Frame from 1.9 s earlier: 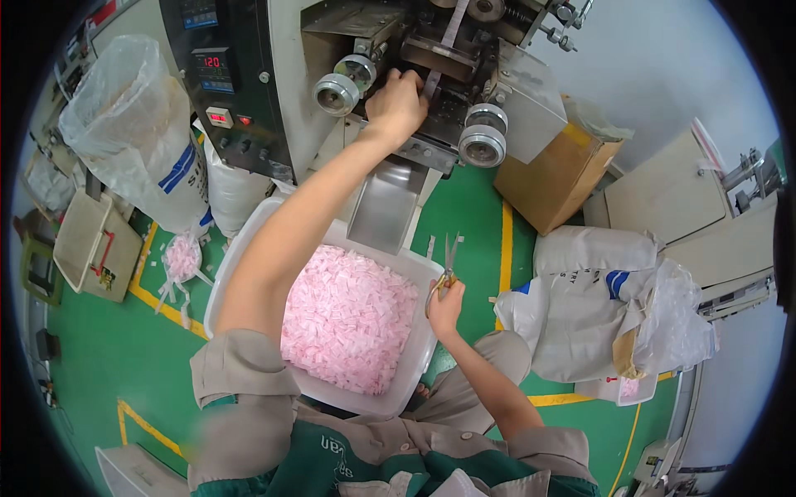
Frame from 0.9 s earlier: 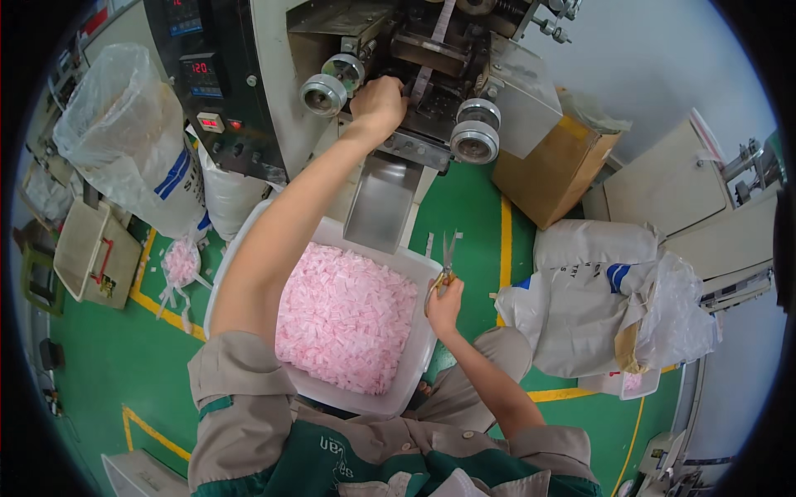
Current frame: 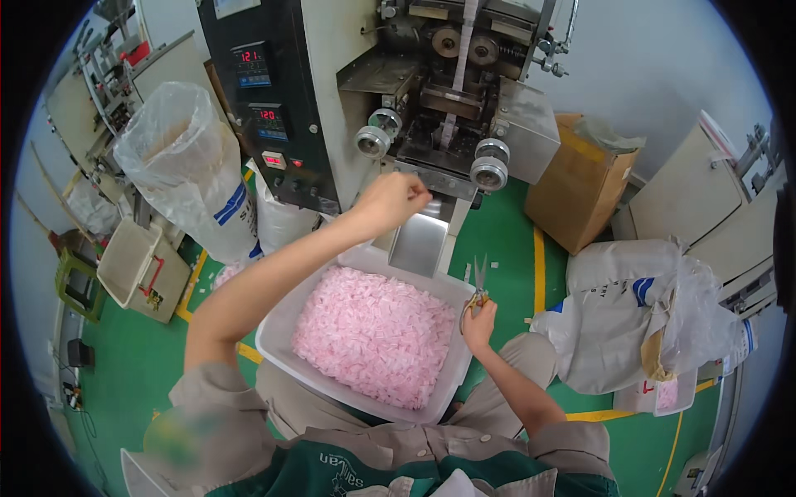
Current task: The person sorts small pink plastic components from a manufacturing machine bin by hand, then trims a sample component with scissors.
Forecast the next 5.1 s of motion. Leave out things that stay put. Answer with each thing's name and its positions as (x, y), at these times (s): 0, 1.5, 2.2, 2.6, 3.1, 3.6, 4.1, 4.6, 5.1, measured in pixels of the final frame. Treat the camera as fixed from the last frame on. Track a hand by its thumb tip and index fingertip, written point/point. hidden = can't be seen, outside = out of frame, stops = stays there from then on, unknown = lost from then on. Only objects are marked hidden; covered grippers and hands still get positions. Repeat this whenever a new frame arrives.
short strip of sachets: hidden hidden hidden (414, 248) (196, 46) (299, 220) (366, 306) (403, 296) (405, 303)
left hand: (426, 195)/(418, 190) (412, 138)/(412, 134) (423, 136)/(422, 135) (417, 184)/(418, 179) outside (266, 4)/outside (359, 284)/(369, 279) (392, 272)/(406, 269) (397, 278)/(410, 275)

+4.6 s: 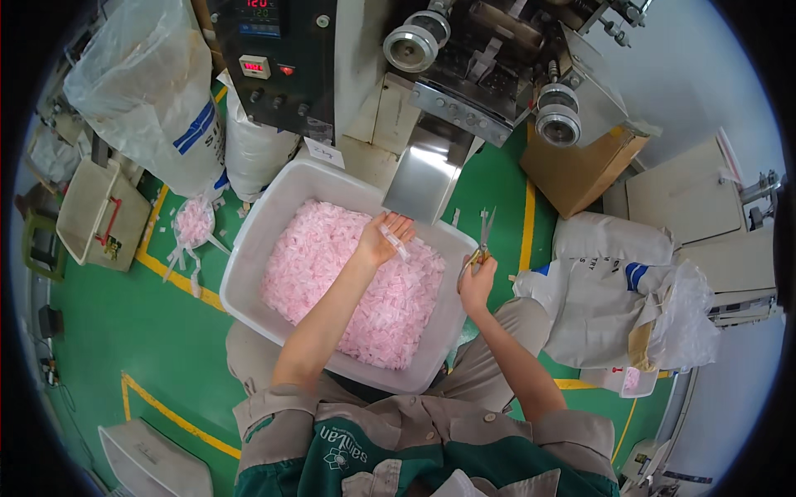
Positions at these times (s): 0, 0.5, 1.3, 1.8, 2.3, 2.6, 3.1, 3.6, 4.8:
clear plastic scoop of pink sachets: (194, 221) (194, 221) (194, 221) (194, 221) (194, 221) (205, 222) (199, 240) (207, 272) (341, 289)
short strip of sachets: (393, 240) (396, 248) (266, 297) (221, 281) hidden hidden hidden hidden hidden
left hand: (383, 212)/(399, 210) (389, 219)/(404, 216) (232, 250)/(241, 248) (188, 237)/(196, 235) (195, 248)/(199, 256) (200, 237)/(205, 239) (183, 263)/(186, 268) (161, 312)/(166, 317) (281, 328)/(286, 323)
right hand: (468, 259)/(480, 259) (467, 259)/(479, 260) (474, 271)/(494, 259) (430, 258)/(436, 250) (443, 291)/(445, 283) (441, 292)/(444, 283) (403, 264)/(419, 247) (413, 260)/(420, 257) (410, 238)/(416, 235)

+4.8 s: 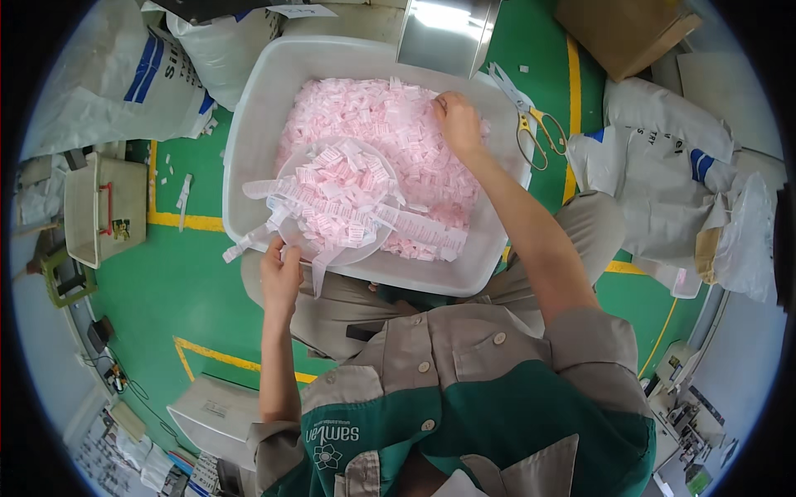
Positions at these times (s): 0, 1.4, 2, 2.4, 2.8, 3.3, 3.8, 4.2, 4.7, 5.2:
clear plastic scoop of pink sachets: (337, 199) (334, 207) (322, 217) (316, 218) (317, 219) (316, 221) (308, 233) (302, 233) (320, 218) (328, 214)
small pink sachet: (438, 102) (364, 171) hidden hidden hidden hidden hidden hidden hidden hidden
left hand: (296, 247)/(300, 238) (307, 250)/(311, 244) (305, 261)/(309, 255) (305, 260)/(307, 253) (305, 261)/(307, 255) (303, 263)/(305, 255) (287, 285)/(289, 271) (283, 277)/(285, 262) (295, 267)/(297, 257) (303, 260)/(306, 253)
right hand: (434, 102)/(440, 98) (393, 166)/(392, 158) (405, 86)/(416, 88) (378, 112)/(377, 105) (376, 93)/(373, 91) (346, 149)/(331, 134) (346, 126)/(359, 119) (331, 124)/(332, 122) (421, 90)/(416, 84) (434, 111)/(428, 117)

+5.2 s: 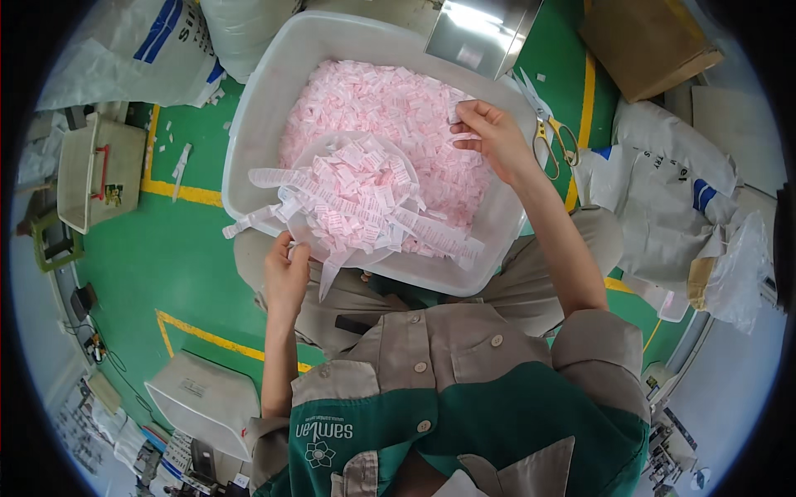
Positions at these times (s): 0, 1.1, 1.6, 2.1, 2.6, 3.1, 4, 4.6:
clear plastic scoop of pink sachets: (352, 199) (347, 208) (351, 204) (356, 205) (349, 211) (345, 216) (338, 222) (363, 216)
small pink sachet: hidden hidden hidden (417, 77) (397, 96) hidden hidden hidden
left hand: (305, 243)/(309, 236) (303, 254)/(306, 244) (304, 254)/(306, 242) (307, 255)/(310, 247) (303, 263)/(306, 254) (301, 268)/(304, 259) (294, 275)/(298, 262) (314, 265)/(315, 255)
right hand: (461, 108)/(453, 112) (384, 147)/(385, 143) (430, 92)/(441, 88) (407, 81)/(416, 81) (394, 105)/(399, 103) (407, 89)/(403, 82) (424, 107)/(433, 103) (448, 118)/(448, 111)

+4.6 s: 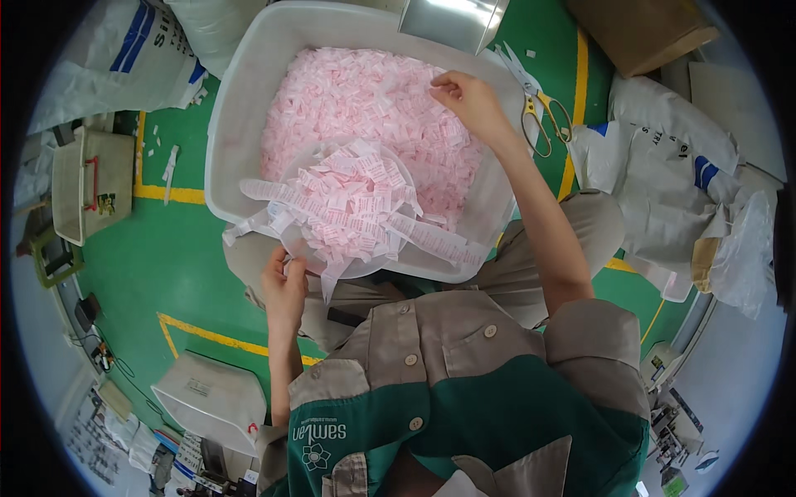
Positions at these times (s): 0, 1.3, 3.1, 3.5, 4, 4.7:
clear plastic scoop of pink sachets: (347, 205) (345, 205) (332, 228) (331, 232) (330, 234) (324, 242)
left hand: (300, 259)/(301, 248) (296, 262)/(299, 251) (290, 280)/(292, 263) (290, 288)/(292, 274) stops
right hand: (429, 98)/(429, 92) (458, 95)/(461, 80) (407, 130)/(407, 113) (385, 130)/(397, 117) (354, 150)/(354, 137) (331, 149)/(326, 138)

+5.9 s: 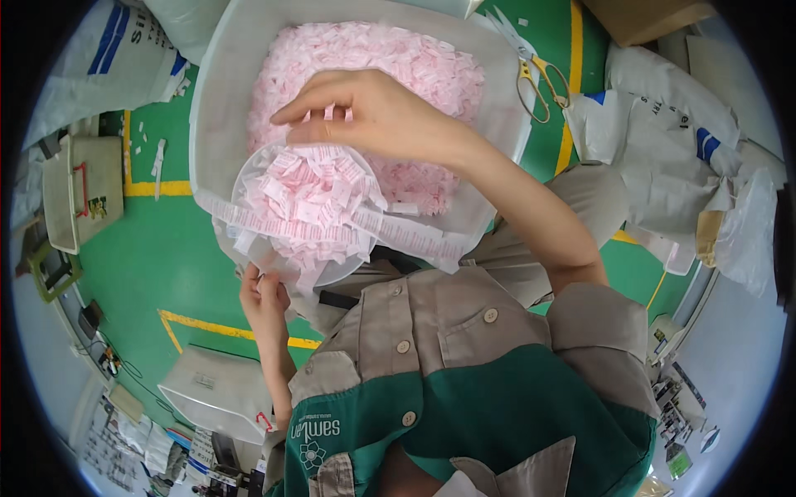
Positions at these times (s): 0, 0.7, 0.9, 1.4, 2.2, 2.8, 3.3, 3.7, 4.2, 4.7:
clear plastic scoop of pink sachets: (306, 209) (314, 202) (316, 202) (315, 197) (328, 189) (329, 189) (332, 186) (351, 176) (347, 178) (344, 181)
small pink sachet: hidden hidden hidden hidden hidden hidden (468, 69) (421, 100) hidden hidden
left hand: (271, 268)/(271, 251) (278, 259)/(278, 241) (278, 259)/(278, 239) (278, 255)/(278, 236) (286, 248)/(287, 230) (287, 249)/(287, 230) (292, 245)/(292, 227) (303, 232)/(304, 220) stops
right hand: (307, 116)/(301, 106) (414, 144)/(421, 132) (420, 141)/(427, 132) (453, 95)/(458, 90) (456, 94)/(466, 73) (441, 77)/(449, 68) (464, 69)/(470, 71) (421, 121)/(420, 113) (450, 79)/(462, 80) (454, 91)/(460, 85)

